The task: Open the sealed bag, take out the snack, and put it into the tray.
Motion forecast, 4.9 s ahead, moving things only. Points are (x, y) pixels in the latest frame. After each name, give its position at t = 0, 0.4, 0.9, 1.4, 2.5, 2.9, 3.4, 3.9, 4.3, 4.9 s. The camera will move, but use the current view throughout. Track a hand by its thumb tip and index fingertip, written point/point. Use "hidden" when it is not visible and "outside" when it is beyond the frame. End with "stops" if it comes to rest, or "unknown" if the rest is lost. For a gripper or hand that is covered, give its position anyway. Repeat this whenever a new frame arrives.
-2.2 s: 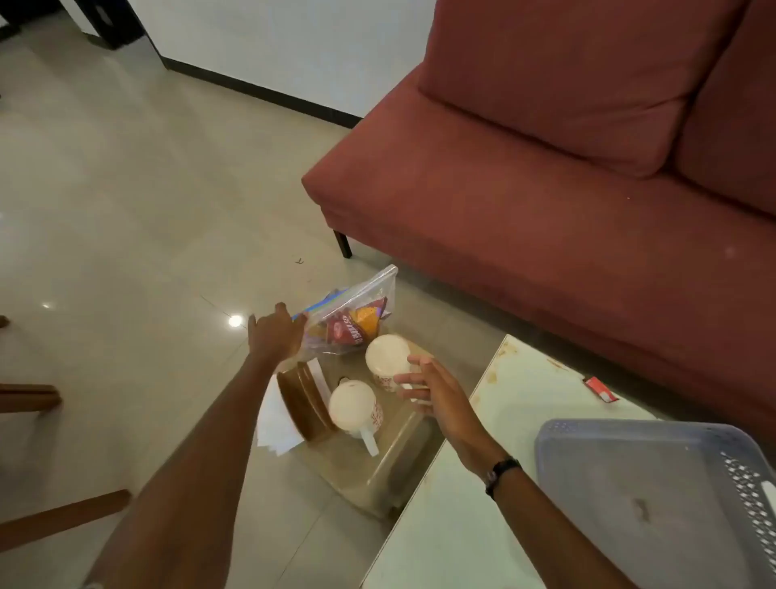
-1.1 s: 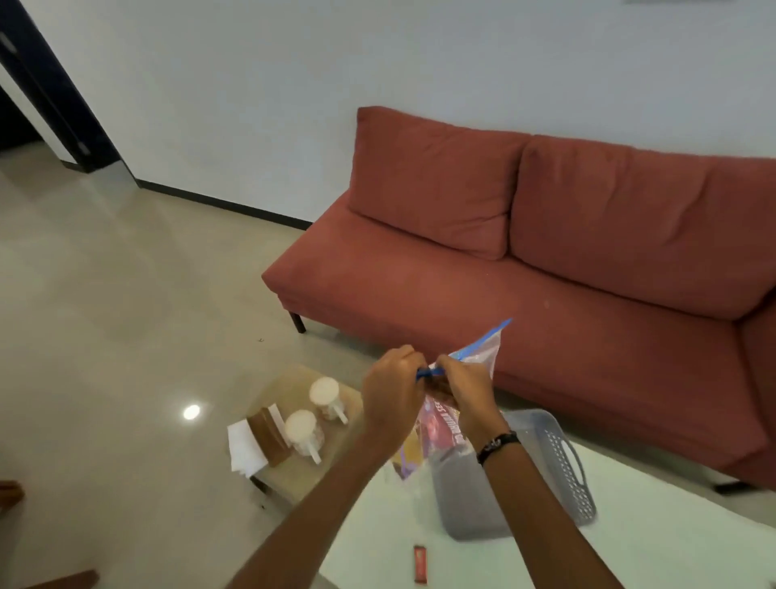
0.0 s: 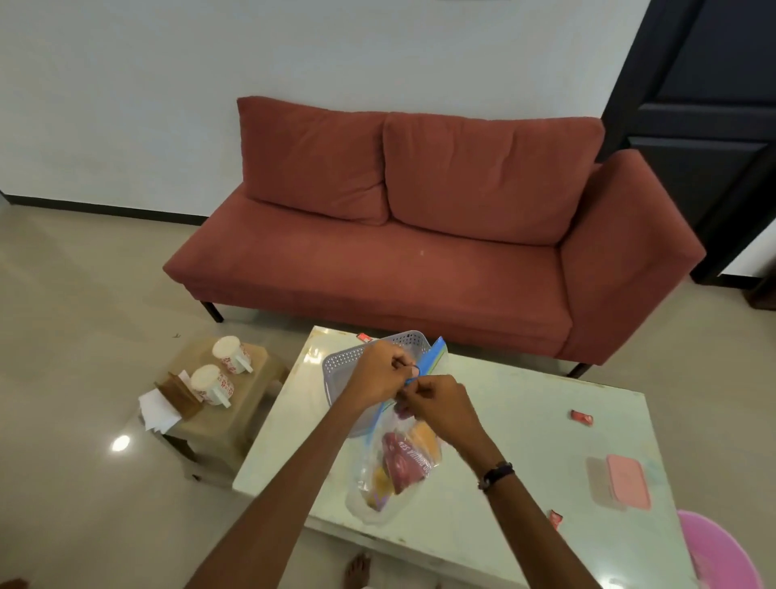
clear zip bag with blue seal: (395, 449) (377, 387) (383, 397) (380, 407) (398, 401) (383, 436) (387, 434) (390, 416) (393, 395) (392, 409)
red and yellow snack packet: (410, 453) (394, 397) (379, 417) hidden hidden hidden hidden hidden hidden hidden
left hand: (414, 370)/(412, 370) (398, 343)/(394, 344) (393, 338)/(384, 362) (389, 374)/(385, 381) (398, 388)/(394, 388) (389, 400)/(387, 413) (393, 407)/(395, 427) (394, 390)/(397, 407) (393, 385)/(403, 395) (401, 385)/(399, 410)
right hand: (396, 392)/(397, 403) (425, 346)/(416, 340) (385, 377)/(394, 369) (390, 369)/(392, 382) (388, 419)/(383, 423) (392, 410)/(385, 424) (390, 410)/(392, 430) (400, 397)/(394, 414) (409, 396)/(392, 399) (397, 389)/(395, 414)

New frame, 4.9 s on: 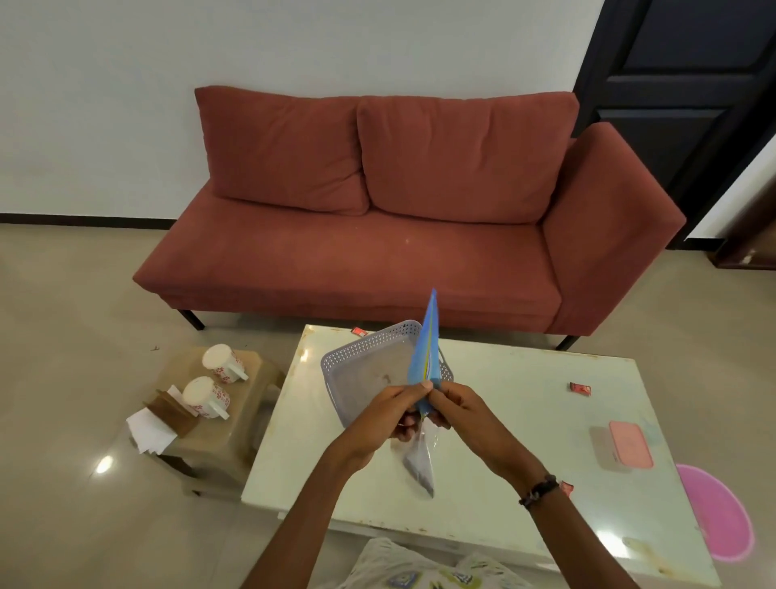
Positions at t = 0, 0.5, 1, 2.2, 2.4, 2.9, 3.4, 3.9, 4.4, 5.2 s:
clear zip bag with blue seal: (422, 407) (424, 421) (423, 409) (426, 430) (417, 444) (418, 434) (419, 450) (412, 448) (391, 393) (368, 349)
red and yellow snack packet: hidden hidden hidden (422, 439) (410, 450) (403, 435) (396, 434) (399, 441) (394, 335) (413, 334)
left hand: (428, 381)/(428, 407) (424, 397)/(430, 420) (424, 400)/(417, 419) (417, 396)/(410, 395) (413, 390)/(400, 376) (374, 373)/(374, 376) (383, 383)/(380, 386) (375, 384)/(375, 387) (347, 334)/(353, 341) (332, 339)/(337, 341)
right hand: (424, 386)/(426, 412) (431, 404)/(436, 423) (426, 385)/(435, 394) (432, 390)/(439, 391) (414, 390)/(417, 391) (491, 396)/(497, 400) (414, 421)/(407, 416) (403, 432)/(408, 438) (413, 315)/(412, 323) (426, 325)/(426, 331)

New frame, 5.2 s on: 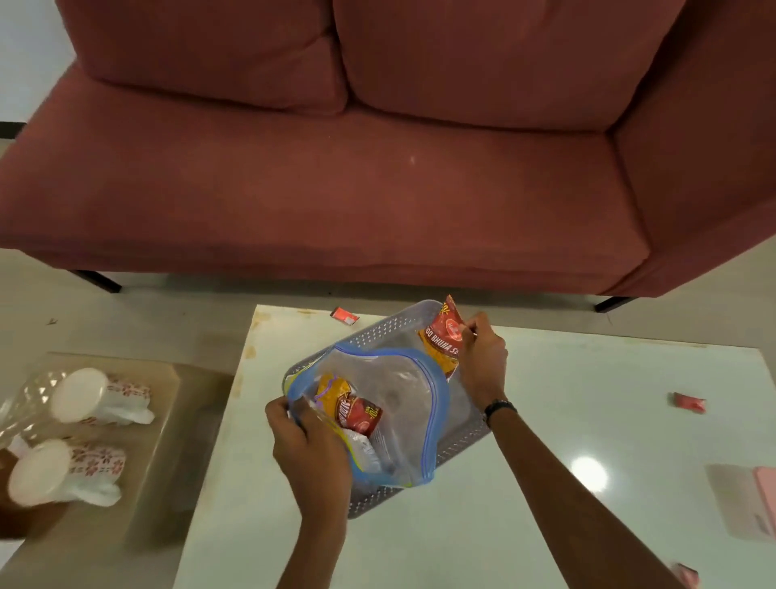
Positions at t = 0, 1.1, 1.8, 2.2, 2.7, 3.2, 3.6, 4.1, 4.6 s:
clear zip bag with blue seal: (373, 413) (410, 476) (383, 472) (379, 449) (369, 427) (374, 427) (382, 430) (385, 451) (376, 494)
red and yellow snack packet: (348, 406) (375, 419) (368, 425) (392, 405) (487, 352) (468, 390) (475, 389) stops
salted peanuts packet: (361, 452) hidden hidden hidden (365, 479) (377, 472) (382, 473) (367, 471) (353, 440)
left hand: (292, 398)/(304, 398) (333, 444)/(346, 443) (304, 446)/(317, 445) (323, 413)/(310, 413) (326, 414)/(297, 412) (337, 410)/(309, 412) (350, 412)/(322, 410) (340, 450)/(321, 432) (316, 464)/(302, 449)
right hand: (471, 325)/(469, 335) (409, 432)/(405, 424) (380, 409)/(385, 383) (408, 423)/(417, 381) (508, 316)/(506, 314) (471, 369)/(461, 337) (483, 378)/(498, 359) (370, 447)/(373, 432) (372, 439)/(372, 429)

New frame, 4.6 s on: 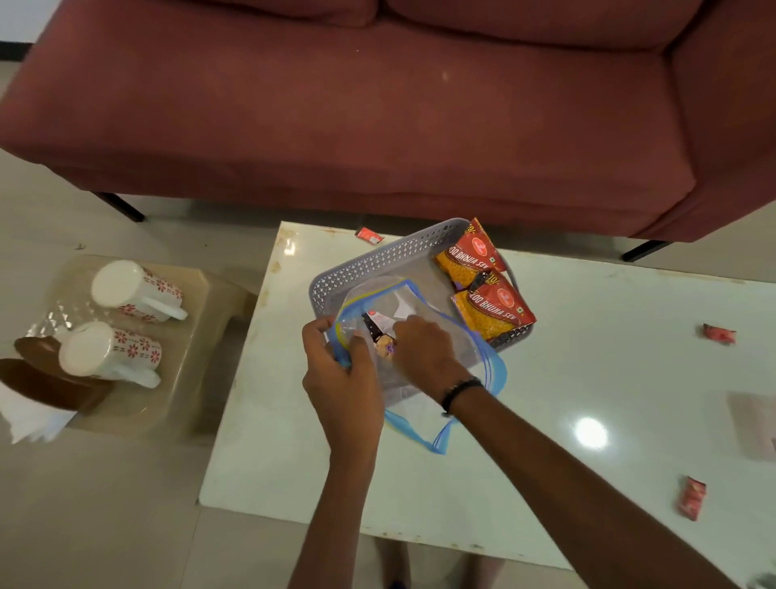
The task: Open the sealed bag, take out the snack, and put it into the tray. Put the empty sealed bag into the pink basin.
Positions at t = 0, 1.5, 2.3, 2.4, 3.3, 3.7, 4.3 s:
clear zip bag with blue seal: (410, 362) (383, 313) (399, 309) (399, 310) (516, 273) (711, 371) outside
salted peanuts packet: (382, 334) (482, 262) (458, 293) stops
left hand: (353, 332)/(339, 317) (333, 303)/(304, 296) (350, 295)/(326, 286) (350, 292)/(325, 283) (424, 258)/(429, 268) (582, 350)/(579, 327) outside
right hand: (400, 334)/(400, 328) (494, 261)/(481, 261) (444, 301)/(465, 296) (446, 303)/(466, 300) (513, 338)/(509, 321) (712, 372)/(725, 314) outside

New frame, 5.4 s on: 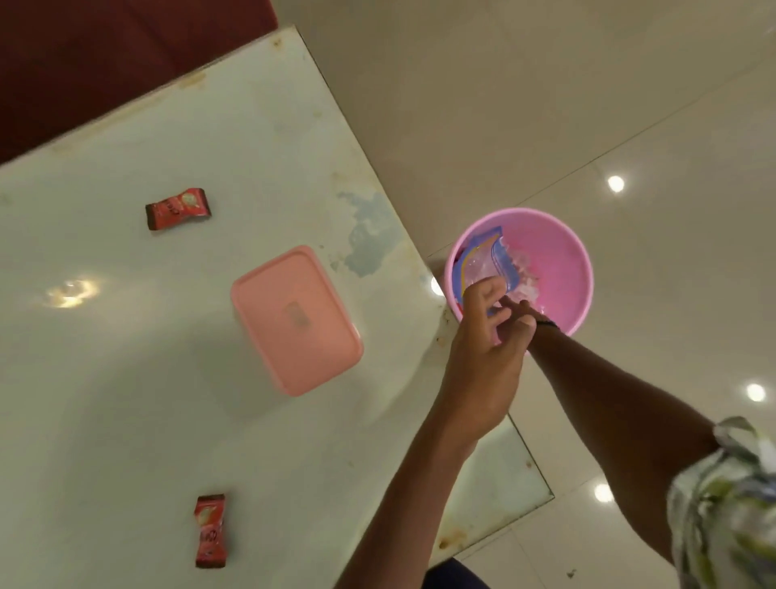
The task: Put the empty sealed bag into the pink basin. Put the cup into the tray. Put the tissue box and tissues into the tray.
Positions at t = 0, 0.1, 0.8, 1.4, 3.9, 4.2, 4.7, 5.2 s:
left hand: (527, 314)/(511, 274) (527, 316)/(513, 276) outside unknown
right hand: (491, 336)/(485, 311) (501, 321)/(492, 309) outside unknown

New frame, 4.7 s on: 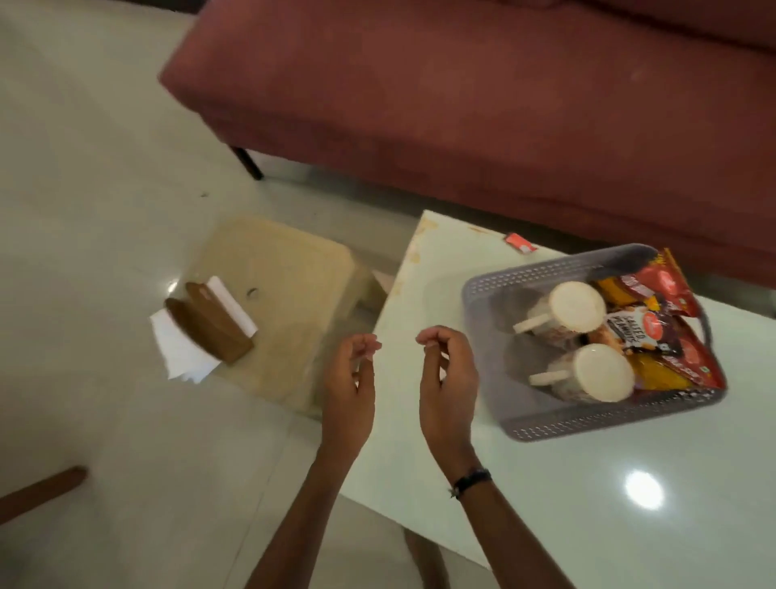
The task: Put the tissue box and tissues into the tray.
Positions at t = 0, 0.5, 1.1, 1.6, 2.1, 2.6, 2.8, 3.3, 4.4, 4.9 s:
brown wooden tissue holder: (209, 323) (209, 323) (228, 308) (497, 332) (508, 357) (512, 357) (508, 357) (508, 357) (508, 357) hidden
stack of white tissues: (190, 342) (190, 342) (190, 342) (190, 342) (190, 342) (190, 342) (190, 342) (214, 322) (367, 341) (518, 341)
left hand: (364, 355)/(376, 339) (184, 351)/(164, 332) (215, 333)/(206, 306) (504, 362)/(488, 318) (516, 380)/(505, 341) (478, 375)/(467, 342) (364, 374)/(352, 351) (191, 347)/(156, 351) (344, 372)/(345, 337) (527, 362)/(496, 332)
right hand: (435, 342)/(420, 337) (227, 324)/(223, 313) (235, 314)/(237, 321) (523, 364)/(520, 360) (537, 371)/(527, 373) (532, 372)/(542, 346) (433, 354)/(437, 329) (247, 321)/(255, 300) (364, 353)/(373, 330) (545, 355)/(558, 332)

